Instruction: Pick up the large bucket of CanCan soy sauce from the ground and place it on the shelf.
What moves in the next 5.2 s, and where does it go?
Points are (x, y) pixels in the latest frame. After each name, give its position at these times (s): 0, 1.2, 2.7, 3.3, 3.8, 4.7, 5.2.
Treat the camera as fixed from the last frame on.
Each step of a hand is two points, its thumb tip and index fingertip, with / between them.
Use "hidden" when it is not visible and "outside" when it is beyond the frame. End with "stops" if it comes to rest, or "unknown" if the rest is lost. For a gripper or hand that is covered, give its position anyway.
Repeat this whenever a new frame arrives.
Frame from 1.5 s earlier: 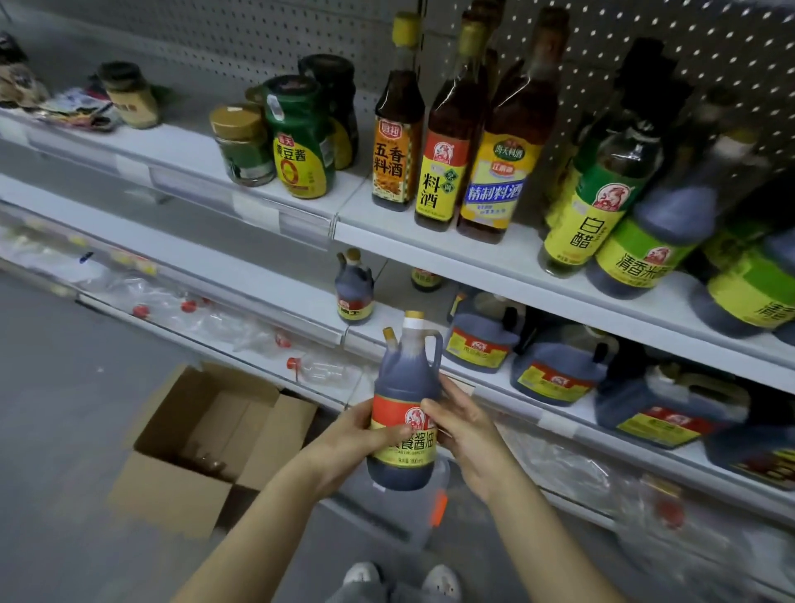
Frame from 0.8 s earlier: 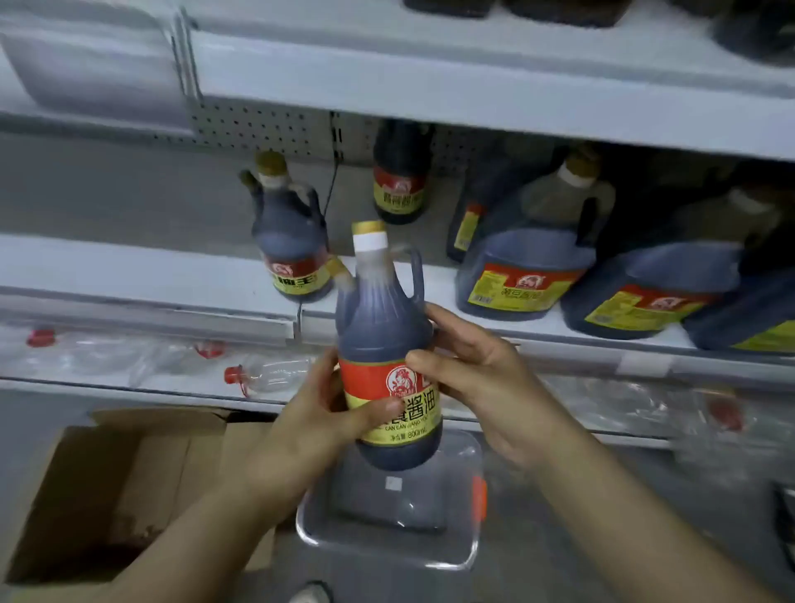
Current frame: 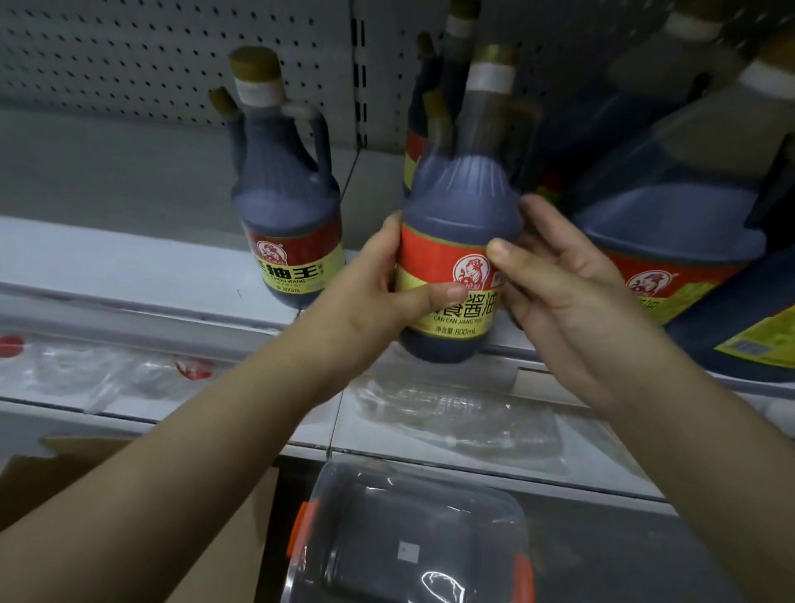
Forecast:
CanCan soy sauce jug with gold cap: (460, 230) (450, 181) (441, 182) stops
left hand: (462, 294)/(443, 219) (428, 245)/(412, 226) unknown
right hand: (494, 252)/(495, 192) (455, 227)/(472, 208) unknown

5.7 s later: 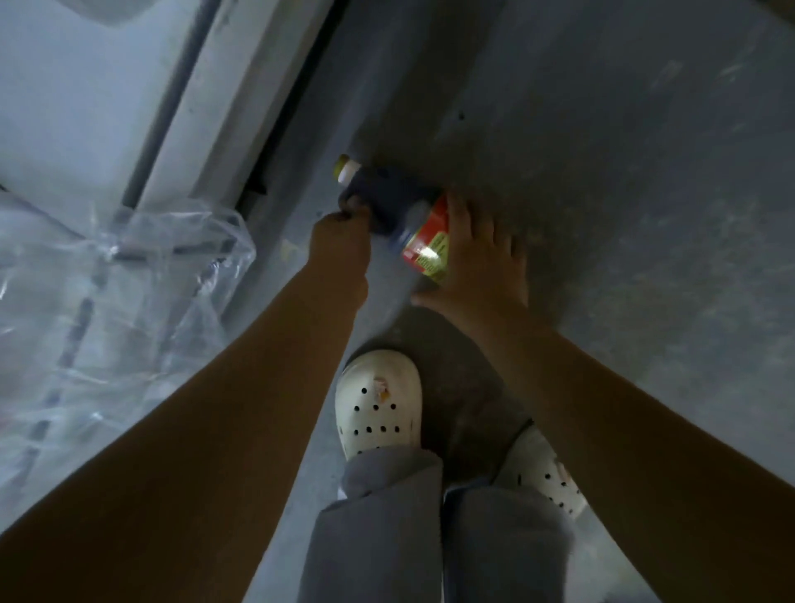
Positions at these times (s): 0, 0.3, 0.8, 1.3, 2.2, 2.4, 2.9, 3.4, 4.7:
CanCan soy sauce jug with gold cap: (407, 221) (464, 212) hidden hidden hidden hidden hidden hidden hidden
left hand: (365, 212)/(371, 222) (427, 183)/(438, 188) unknown
right hand: (411, 284)/(454, 190) (468, 295)/(522, 172) unknown

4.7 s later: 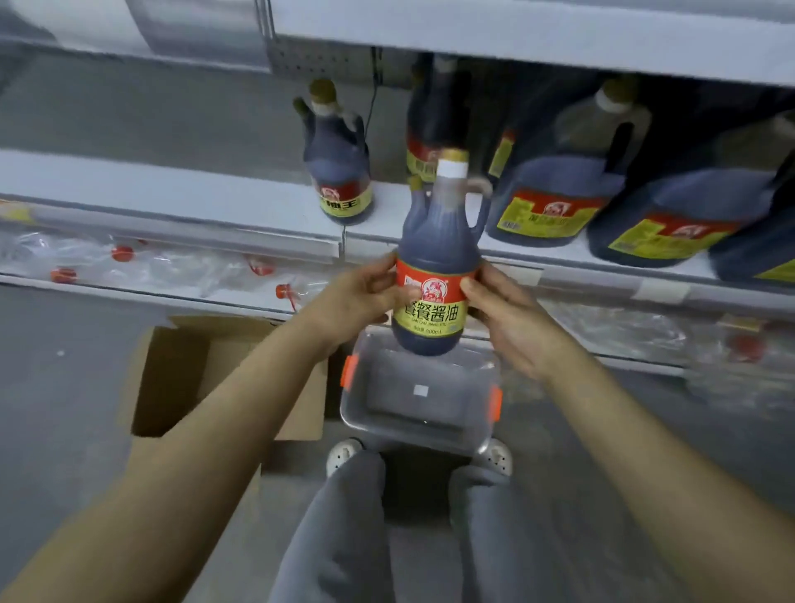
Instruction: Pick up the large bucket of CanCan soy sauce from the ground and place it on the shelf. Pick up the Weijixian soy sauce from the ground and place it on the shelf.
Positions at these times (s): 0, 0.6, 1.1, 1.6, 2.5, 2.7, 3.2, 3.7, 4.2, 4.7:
CanCan soy sauce jug with gold cap: (437, 264) (436, 176) stops
left hand: (421, 289)/(420, 257) (420, 209)/(422, 180) (423, 213)/(416, 174) (413, 201)/(405, 175) unknown
right hand: (457, 286)/(447, 261) (450, 202)/(455, 169) (451, 204)/(468, 169) (473, 196)/(480, 187) unknown

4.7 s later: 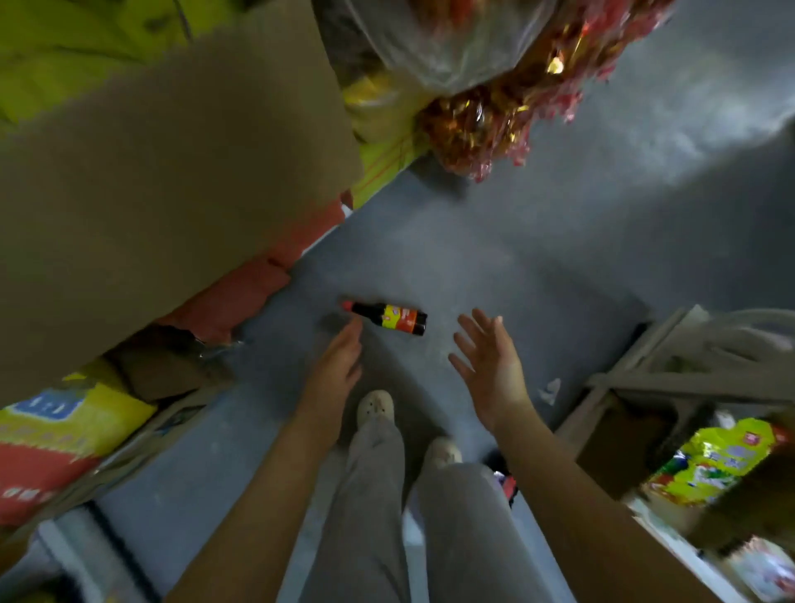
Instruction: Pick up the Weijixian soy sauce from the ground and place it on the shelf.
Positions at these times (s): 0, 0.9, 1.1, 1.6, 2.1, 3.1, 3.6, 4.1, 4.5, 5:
slim Weijixian soy sauce bottle with red cap: (390, 317) (388, 313) (390, 319) (380, 332) outside hidden hidden hidden hidden hidden
left hand: (350, 338)/(354, 314) (381, 326)/(381, 295) (380, 328)/(379, 303) (383, 327)/(371, 319) outside unknown
right hand: (494, 320)/(470, 311) (404, 331)/(405, 296) (405, 336)/(406, 309) (403, 369)/(400, 320) outside unknown

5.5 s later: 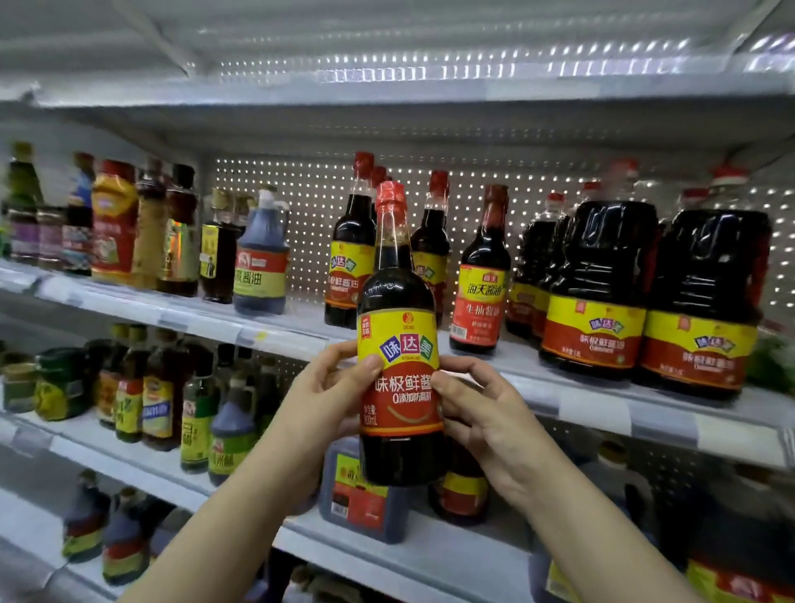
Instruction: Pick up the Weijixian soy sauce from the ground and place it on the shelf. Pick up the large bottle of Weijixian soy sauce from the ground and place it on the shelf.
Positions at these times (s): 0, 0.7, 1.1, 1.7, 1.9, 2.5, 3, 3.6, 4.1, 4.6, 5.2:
slim Weijixian soy sauce bottle with red cap: (399, 348) (317, 243) (374, 237) (389, 251) (391, 251) (401, 256) (401, 255) (366, 246) hidden hidden hidden
left hand: (379, 363)/(380, 349) (314, 262)/(328, 252) (369, 251)/(376, 236) (388, 273)/(398, 252) (393, 294)/(390, 254) (401, 297)/(398, 259) (401, 297)/(391, 268) (368, 301)/(411, 307) outside unknown
right hand: (432, 381)/(429, 365) (329, 273)/(353, 267) (394, 269)/(407, 259) (404, 286)/(404, 263) (405, 286)/(407, 263) (406, 293)/(408, 268) (404, 291)/(407, 269) (443, 332)/(437, 315) unknown

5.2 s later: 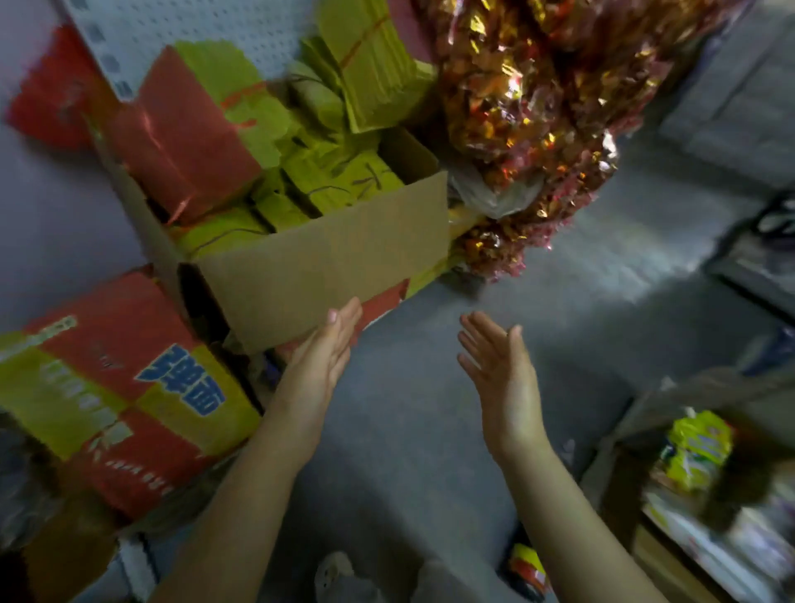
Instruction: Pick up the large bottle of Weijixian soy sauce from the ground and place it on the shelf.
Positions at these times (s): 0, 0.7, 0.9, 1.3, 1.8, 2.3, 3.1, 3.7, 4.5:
large Weijixian soy sauce bottle with red handle: (527, 563) (527, 563) (527, 563) (527, 563) (532, 555) (525, 546) outside outside hidden
left hand: (330, 309)/(355, 294) (622, 445)/(633, 440) (633, 470)/(633, 465) (558, 488)/(552, 486) (518, 530)/(514, 526) (507, 525)/(500, 527) outside outside unknown
right hand: (511, 324)/(472, 310) (775, 579)/(732, 542) (756, 580)/(720, 551) (601, 531)/(593, 526) (544, 535)/(550, 537) (533, 523)/(536, 537) outside unknown

